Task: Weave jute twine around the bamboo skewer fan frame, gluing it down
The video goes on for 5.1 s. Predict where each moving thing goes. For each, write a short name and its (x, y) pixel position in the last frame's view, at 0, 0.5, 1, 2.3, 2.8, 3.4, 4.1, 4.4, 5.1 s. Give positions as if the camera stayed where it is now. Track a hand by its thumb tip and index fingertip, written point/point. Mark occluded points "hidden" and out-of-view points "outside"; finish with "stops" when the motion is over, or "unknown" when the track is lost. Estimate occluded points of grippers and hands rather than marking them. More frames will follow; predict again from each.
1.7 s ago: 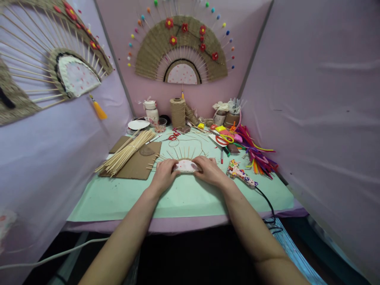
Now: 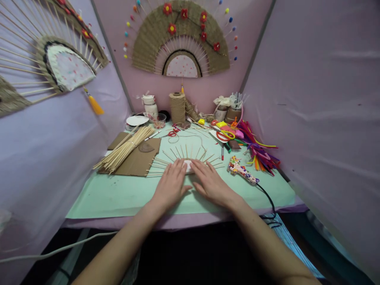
bamboo skewer fan frame: (188, 165) (187, 165) (187, 165) (187, 165) (183, 159) (181, 137) (183, 138) (186, 138) (186, 138)
left hand: (190, 185)/(188, 165) (194, 196)/(188, 170) (194, 194)/(186, 169) (177, 181)/(174, 175) (175, 162)/(179, 161) (175, 145)/(175, 139) (180, 151)/(179, 138) (177, 140)/(180, 138) (177, 140)/(179, 137)
right hand: (196, 183)/(190, 165) (193, 186)/(190, 168) (194, 185)/(191, 167) (200, 172)/(197, 156) (194, 166)/(191, 153) (188, 139)/(188, 141) (192, 140)/(193, 139) (193, 140)/(195, 138) (196, 139)/(198, 140)

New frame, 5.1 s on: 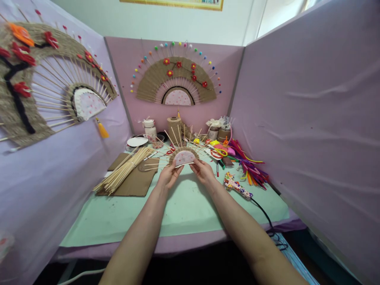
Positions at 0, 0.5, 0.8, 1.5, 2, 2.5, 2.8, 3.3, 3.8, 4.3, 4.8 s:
bamboo skewer fan frame: (184, 157) (183, 156) (182, 156) (185, 156) (188, 157) (186, 159) (179, 168) (186, 183) stops
left hand: (176, 159)/(177, 157) (174, 160)/(176, 156) (173, 160)/(175, 156) (177, 159)/(178, 158) (181, 159)/(181, 157) (177, 164)/(174, 163) (170, 171)/(169, 170) (171, 194)/(172, 191) (184, 187)/(186, 176) (189, 180)/(191, 173) (204, 171)/(206, 176)
right hand: (193, 157)/(195, 159) (191, 160)/(193, 159) (195, 156)/(193, 158) (186, 163)/(185, 167) (192, 158)/(193, 159) (190, 160)/(190, 162) (189, 182)/(189, 183) (198, 182)/(195, 182) (185, 186)/(177, 179) (196, 167)/(191, 164) (217, 142)/(219, 140)

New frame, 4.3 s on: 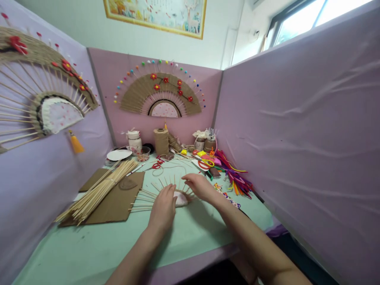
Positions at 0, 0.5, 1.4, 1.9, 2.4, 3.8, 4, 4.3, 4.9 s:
cream ribbon strip: hidden hidden hidden (199, 134) (213, 117) (170, 177) (172, 180) (176, 190) (177, 191)
left hand: (178, 197)/(180, 189) (194, 186)/(195, 191) unknown
right hand: (185, 181)/(180, 178) (204, 153)/(206, 152) (189, 143)/(190, 144) (200, 137)/(199, 135) (215, 107)/(214, 107) (174, 170)/(175, 171) (179, 175)/(180, 174) (187, 187)/(185, 189) (188, 190)/(186, 193)

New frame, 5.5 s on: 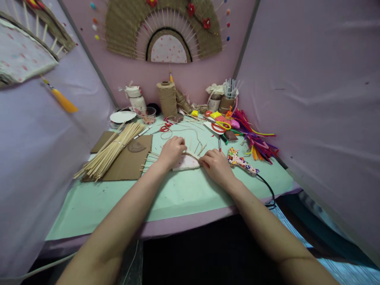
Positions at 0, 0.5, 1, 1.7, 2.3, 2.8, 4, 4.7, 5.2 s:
left hand: (184, 150)/(185, 151) (188, 150)/(190, 153) (185, 150)/(193, 151) (189, 151)/(191, 155) (187, 150)/(191, 152) (186, 152)/(189, 155) (181, 154)/(183, 157) (176, 155)/(182, 154) (171, 152)/(175, 152)
right hand: (203, 161)/(199, 164) (203, 168)/(199, 168) (205, 169)/(201, 165) (202, 169)/(198, 169) (203, 166)/(198, 164) (201, 167)/(197, 166) (198, 160)/(195, 161) stops

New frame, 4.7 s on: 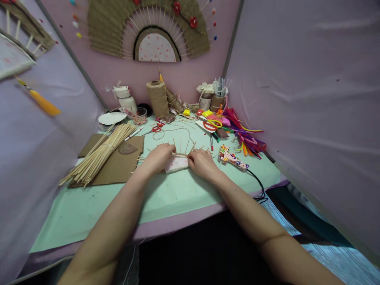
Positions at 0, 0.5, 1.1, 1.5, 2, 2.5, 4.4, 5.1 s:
cream ribbon strip: (180, 155) (177, 154) (179, 153) (178, 154) (175, 156) (183, 155) (167, 167) (165, 165)
large red and yellow scissors: (211, 124) (211, 124) (211, 124) (211, 124) (211, 124) (211, 124) (207, 122) (195, 162)
left hand: (169, 155)/(174, 154) (164, 152)/(167, 152) (170, 149)/(171, 151) (166, 157)/(168, 158) (162, 162)/(164, 161) (179, 154)/(181, 151) (165, 140)/(166, 142) (165, 139)/(166, 142)
right hand: (190, 158)/(189, 160) (189, 157)/(188, 161) (190, 158)/(189, 161) (190, 158)/(189, 161) (190, 159)/(188, 162) (194, 156)/(188, 157) (201, 118)/(203, 114) (191, 171)/(195, 163)

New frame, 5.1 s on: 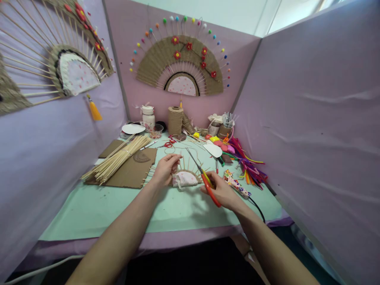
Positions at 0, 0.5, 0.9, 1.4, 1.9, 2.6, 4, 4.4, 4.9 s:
cream ribbon strip: (178, 177) (179, 178) (179, 179) (177, 179) (195, 171) (198, 176) (195, 177) (195, 176) (191, 174)
large red and yellow scissors: (205, 179) (202, 184) (204, 185) (214, 151) (210, 149) (214, 151) stops
left hand: (183, 155)/(181, 158) (189, 161)/(187, 164) (192, 162)/(189, 166) (186, 156)/(186, 159) (198, 165)/(201, 167) (197, 171)/(197, 172) (192, 172)/(195, 176) (191, 172)/(194, 176) (189, 169)/(193, 171)
right hand: (200, 188)/(203, 180) (196, 191)/(201, 186) (198, 188)/(202, 189) (213, 154)/(217, 155) (211, 150)/(213, 148) (202, 175)/(201, 177) (201, 185)/(196, 181) (201, 186)/(195, 180) (237, 186)/(239, 179)

